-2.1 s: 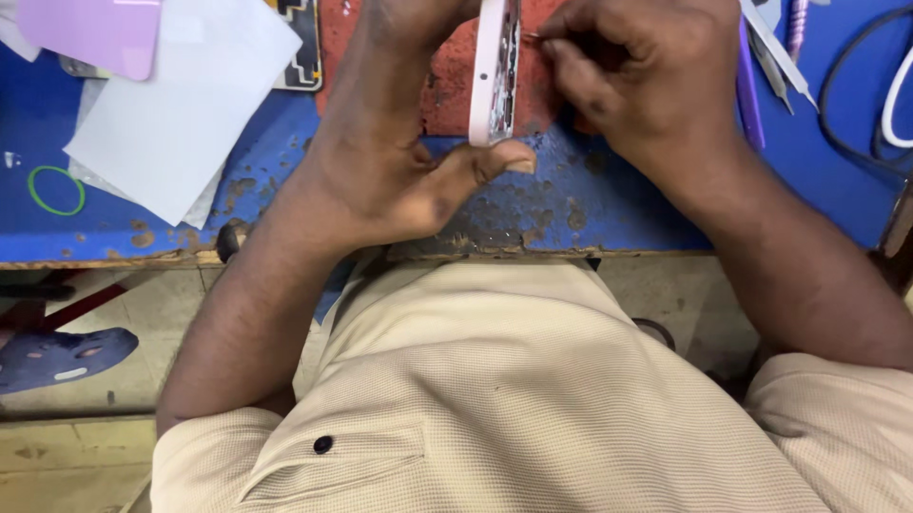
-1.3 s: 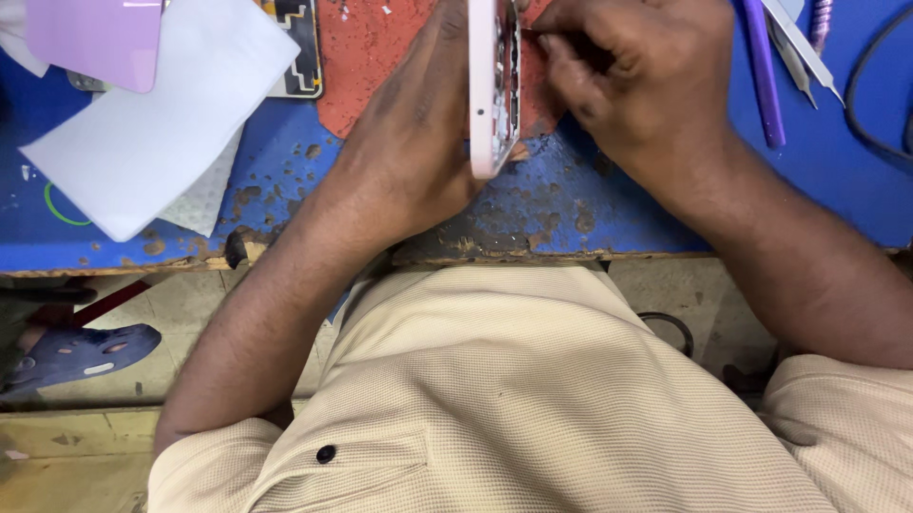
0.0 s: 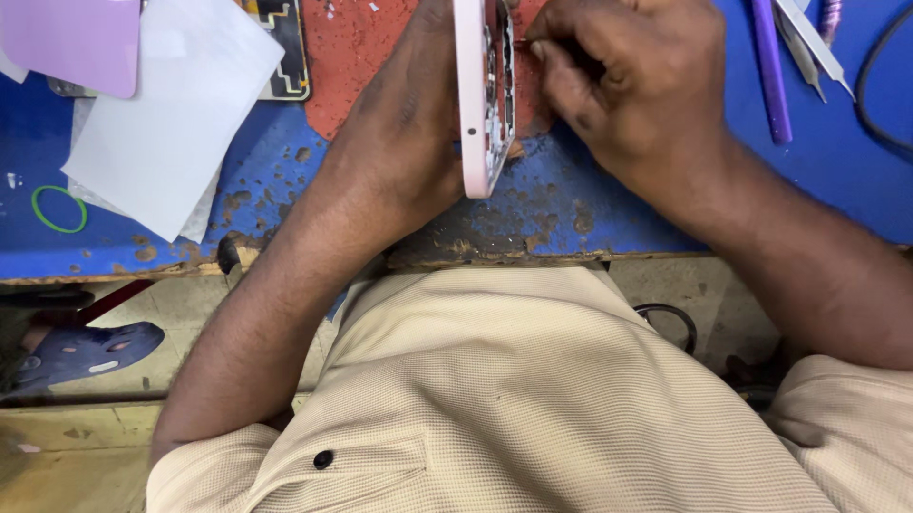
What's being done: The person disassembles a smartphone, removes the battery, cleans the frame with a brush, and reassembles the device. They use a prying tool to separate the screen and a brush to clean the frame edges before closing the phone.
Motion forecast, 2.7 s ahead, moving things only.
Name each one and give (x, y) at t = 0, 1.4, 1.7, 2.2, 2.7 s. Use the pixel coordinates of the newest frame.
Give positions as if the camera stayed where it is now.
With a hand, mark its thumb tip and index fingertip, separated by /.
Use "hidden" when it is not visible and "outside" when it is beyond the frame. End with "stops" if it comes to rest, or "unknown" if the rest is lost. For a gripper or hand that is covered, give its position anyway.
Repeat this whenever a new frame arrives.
pink smartphone frame: (485, 83) (456, 121) (461, 146) (555, 158) (535, 150)
thin metal scraping blade: (524, 41) (524, 131) (517, 166) (602, 57) (560, 110)
left hand: (493, 121)/(472, 4) (510, 174)/(481, 112) (496, 171)/(471, 101) (495, 99)/(506, 30) (481, 43)/(478, 45)
right hand: (559, 63)/(549, 46) (542, 141)/(544, 130) (536, 177)/(543, 159) (634, 66)/(614, 67) (585, 121)/(582, 109)

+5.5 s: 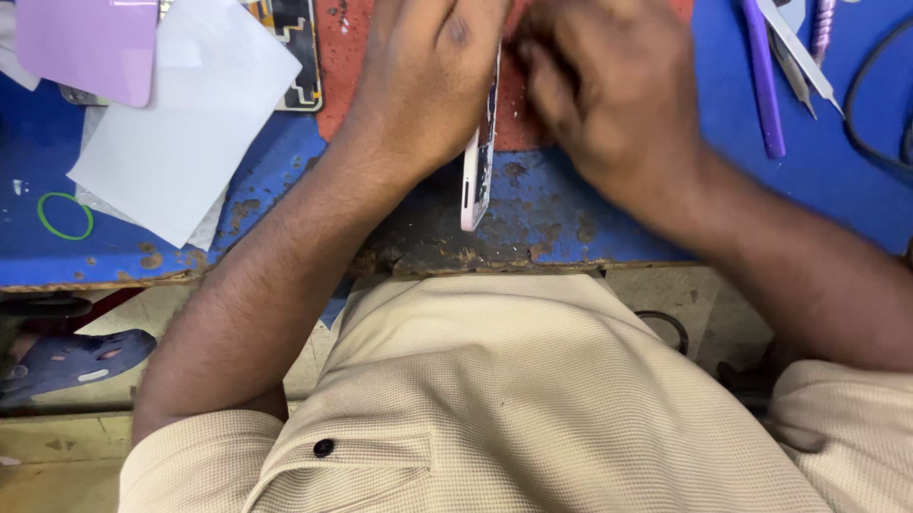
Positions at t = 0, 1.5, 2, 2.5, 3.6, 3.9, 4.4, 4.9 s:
pink smartphone frame: (482, 114) hidden hidden hidden (466, 73) (486, 83) (481, 100) (470, 115)
thin metal scraping blade: hidden (487, 197) (506, 220) (522, 227) (558, 64) (549, 75) (537, 121) (538, 154)
right hand: (543, 60)/(540, 43) (502, 208)/(503, 192) (515, 218)/(509, 211) (543, 225)/(527, 220) (591, 76)/(593, 64) (580, 93)/(578, 76) (558, 125)/(565, 115) (555, 163)/(563, 155)

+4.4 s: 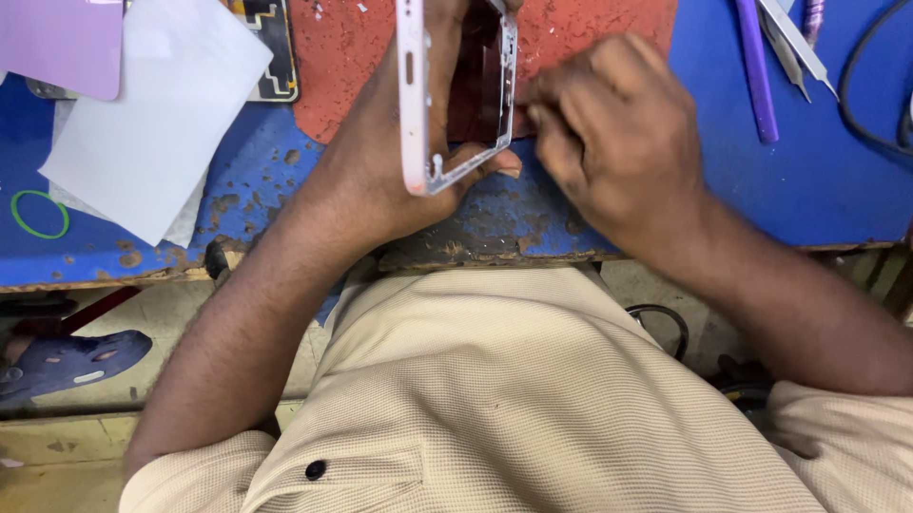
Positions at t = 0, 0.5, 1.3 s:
pink smartphone frame: (456, 83) (447, 99) (477, 152)
thin metal scraping blade: (519, 105) (521, 141) (540, 82)
left hand: (529, 174)/outside (529, 176)/(469, 4) (490, 128)/(487, 52)
right hand: (542, 109)/(548, 98) (540, 149)/(547, 141) (566, 82)/(569, 79)

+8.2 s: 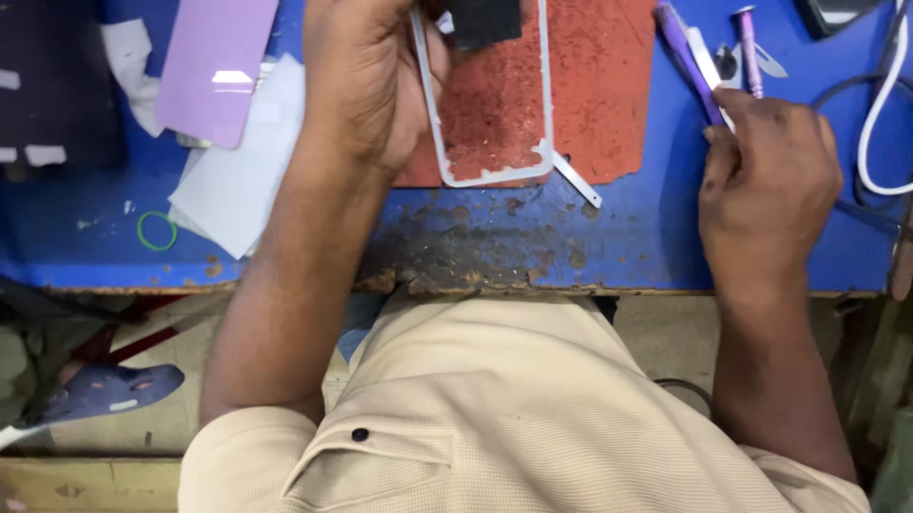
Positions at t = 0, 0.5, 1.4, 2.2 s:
pink smartphone frame: hidden (486, 110) (472, 137) (406, 78)
purple toothbrush: (693, 71) (686, 95) hidden (543, 100)
right hand: (726, 141)/(726, 110) (715, 131)/(721, 101) (579, 38)/(569, 30) (583, 110)/(575, 102)

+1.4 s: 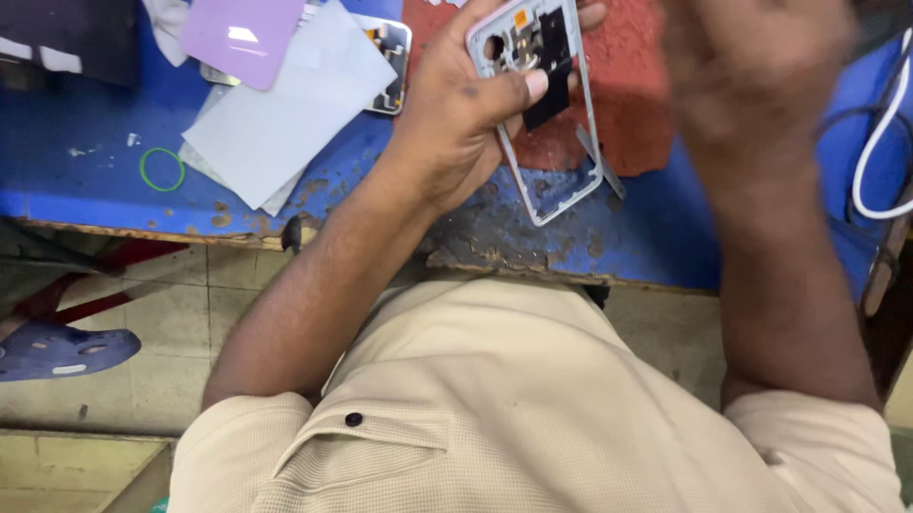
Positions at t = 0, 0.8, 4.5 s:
pink smartphone frame: (538, 103) (488, 33) (603, 78)
thin metal scraping blade: (601, 161) (601, 161) (597, 91)
purple toothbrush: hidden (627, 80) (740, 152)
left hand: (540, 83)/(545, 12) outside/(433, 1) (564, 116)/(569, 51)
right hand: (661, 17)/(657, 7) (647, 89)/(646, 79) (638, 106)/(623, 88)

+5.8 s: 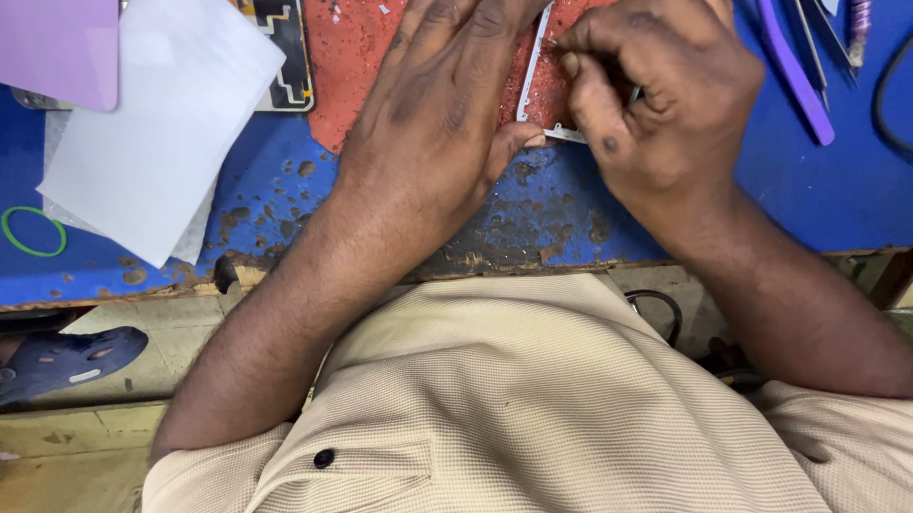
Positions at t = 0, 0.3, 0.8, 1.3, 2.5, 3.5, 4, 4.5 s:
pink smartphone frame: (578, 29) (576, 27) (576, 29) (594, 26) (606, 27) (647, 55) (609, 60) (675, 85)
thin metal scraping blade: (564, 47) (562, 38) (557, 62) (539, 103) (552, 132) (744, 55) (744, 91) (826, 73)
left hand: (537, 135)/outside (537, 135)/outside (535, 143)/outside (530, 141)/outside (525, 137)/outside (642, 156)/(639, 10) (582, 137)/(574, 10) (599, 157)/(655, 19)
right hand: (593, 69)/(585, 56) (599, 72)/(583, 53) (587, 85)/(581, 70) (579, 112)/(570, 104) (585, 124)/(572, 119) (802, 78)/(800, 74) (782, 110)/(779, 102) (827, 105)/(841, 88)

